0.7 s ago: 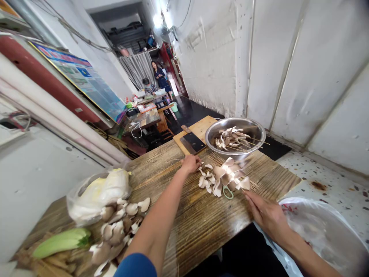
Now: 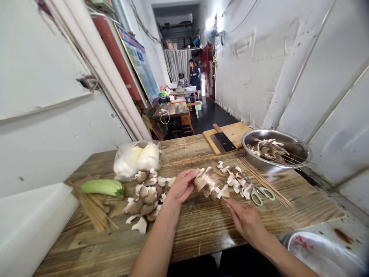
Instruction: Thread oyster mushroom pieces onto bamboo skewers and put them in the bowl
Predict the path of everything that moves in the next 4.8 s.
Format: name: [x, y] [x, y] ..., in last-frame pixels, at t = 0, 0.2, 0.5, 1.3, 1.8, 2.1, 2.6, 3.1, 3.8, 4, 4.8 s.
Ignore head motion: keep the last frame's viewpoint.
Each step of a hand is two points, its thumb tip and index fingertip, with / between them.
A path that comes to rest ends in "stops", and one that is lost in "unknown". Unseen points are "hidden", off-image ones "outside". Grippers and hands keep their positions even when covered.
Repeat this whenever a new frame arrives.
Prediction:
bamboo skewer full of oyster mushrooms: [212, 185] [209, 184] [210, 184] [212, 184] [212, 184] [213, 185] [212, 174] [209, 177] [213, 172] [228, 171] [236, 182]
oyster mushroom piece: [200, 180] [197, 181] [198, 182] [202, 180] [200, 180] [202, 182] [203, 168] [201, 172] [205, 168] [216, 162] [215, 173]
left hand: [199, 171]/[200, 173] [196, 172]/[196, 173] [198, 173]/[198, 173] [201, 171]/[201, 173] [201, 172]/[200, 174] [205, 174]/[202, 176] [198, 161]/[196, 158] [205, 164]/[198, 160] [197, 159]/[199, 162] [187, 171]/[179, 166] [222, 178]/[216, 161]
right hand: [230, 208]/[222, 201] [227, 207]/[219, 201] [228, 208]/[220, 201] [231, 208]/[223, 202] [230, 208]/[222, 201] [228, 206]/[221, 200] [224, 195]/[218, 191] [220, 197]/[215, 194] [223, 193]/[218, 192] [237, 188]/[231, 191] [246, 203]/[240, 202]

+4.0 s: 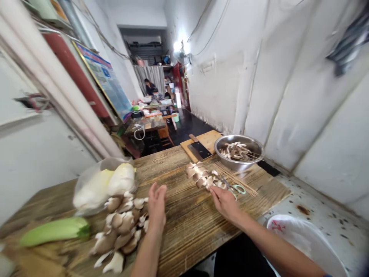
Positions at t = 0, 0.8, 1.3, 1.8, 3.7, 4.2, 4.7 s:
bamboo skewer full of oyster mushrooms: [204, 176] [207, 184] [211, 191] [210, 198] [199, 194] [197, 195] [197, 197]
oyster mushroom piece: [192, 170] [187, 180] [187, 189] [188, 197] [190, 199] [188, 202] [189, 203]
left hand: [165, 185]/[157, 182] [192, 183]/[187, 169] [198, 196]/[194, 186] [200, 198]/[198, 197] [194, 190]/[194, 192] [197, 196]/[197, 193] [192, 195]/[194, 194]
right hand: [212, 190]/[209, 193] [220, 201]/[215, 202] [222, 206]/[216, 208] unknown

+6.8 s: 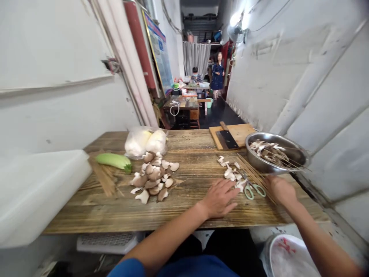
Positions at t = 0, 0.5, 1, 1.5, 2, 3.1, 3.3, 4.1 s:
bamboo skewer: hidden hidden hidden [254, 177] [249, 169] [215, 186] [216, 186] [209, 181]
green-handled scissors: [251, 188] [251, 188] [251, 188] [244, 183] [247, 183] stops
bunch of small mushroom pieces: [234, 174] [234, 174] [236, 173] [220, 168] stops
left hand: [237, 205]/[241, 190] [207, 171]/[206, 163] [246, 187]/[245, 175] [228, 179]/[227, 173] [223, 187]/[221, 184] [202, 169]/[200, 170] [201, 169]/[199, 167] [198, 168]/[197, 166]

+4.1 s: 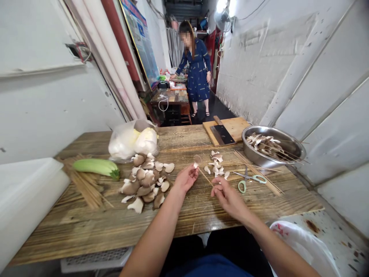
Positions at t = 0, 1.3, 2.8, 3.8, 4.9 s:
bamboo skewer: [209, 182] [210, 180] [223, 187] [223, 185] [214, 182]
broad brown oyster mushroom piece: [198, 162] [201, 164] [225, 182] [224, 181] [217, 179]
left hand: [195, 167]/[195, 165] [198, 168]/[196, 165] [221, 180]/[219, 183] [202, 169]/[202, 167] [203, 169]/[200, 168]
right hand: [216, 189]/[211, 184] [216, 188]/[208, 182] [225, 190]/[221, 195] [225, 189]/[222, 197] [217, 187]/[216, 196]

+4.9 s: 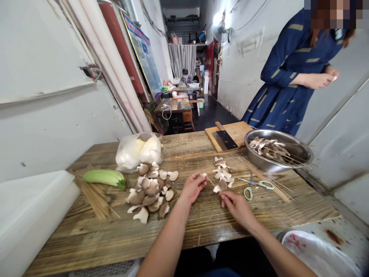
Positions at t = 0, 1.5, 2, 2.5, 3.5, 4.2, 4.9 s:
bamboo skewer: [219, 190] [219, 188] [248, 184] [240, 192] [221, 192] [227, 193] [224, 197]
broad brown oyster mushroom piece: [221, 186] [223, 183] [252, 179] [244, 185] [226, 187] [230, 187] [229, 192]
small oyster mushroom piece: [204, 176] [217, 185] [245, 178] [237, 186] [218, 191] [222, 191] [222, 196]
small oyster mushroom piece: hidden hidden hidden [216, 184] [207, 176] [207, 181] [209, 182]
left hand: [206, 176]/[204, 175] [215, 185]/[213, 185] [221, 185]/[219, 186] [218, 183]/[216, 182] [207, 176]/[205, 174] [208, 180]/[208, 174] [211, 177]/[209, 178]
right hand: [222, 195]/[221, 205] [222, 193]/[219, 202] [249, 187]/[245, 186] [243, 195]/[237, 194] [225, 198]/[222, 206] [231, 199]/[225, 204] [230, 204]/[226, 210]

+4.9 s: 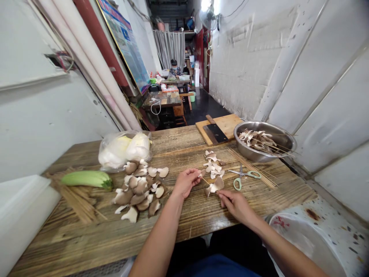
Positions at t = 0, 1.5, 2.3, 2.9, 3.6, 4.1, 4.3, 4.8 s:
bamboo skewer: [214, 189] [215, 184] [236, 181] [215, 183] [205, 184] [208, 183] stops
broad brown oyster mushroom piece: [219, 184] [219, 179] [240, 177] [220, 178] [209, 178] stops
small oyster mushroom piece: [199, 175] [210, 181] [230, 177] [209, 182] [199, 183] [202, 181] stops
small white oyster mushroom piece: hidden hidden [210, 164] [192, 170] [185, 166] [188, 164] stops
left hand: [201, 171]/[199, 171] [210, 177]/[209, 178] [210, 170]/[214, 168] [195, 172]/[192, 168] [187, 166]/[186, 166] [184, 167]/[186, 164] [191, 166]/[192, 161] [189, 166]/[191, 161]
right hand: [219, 195]/[216, 201] [217, 189]/[212, 193] [238, 186]/[232, 185] [218, 188]/[213, 192] [209, 188]/[207, 194] [210, 186]/[207, 193] [211, 187]/[208, 194] [209, 185]/[207, 194]

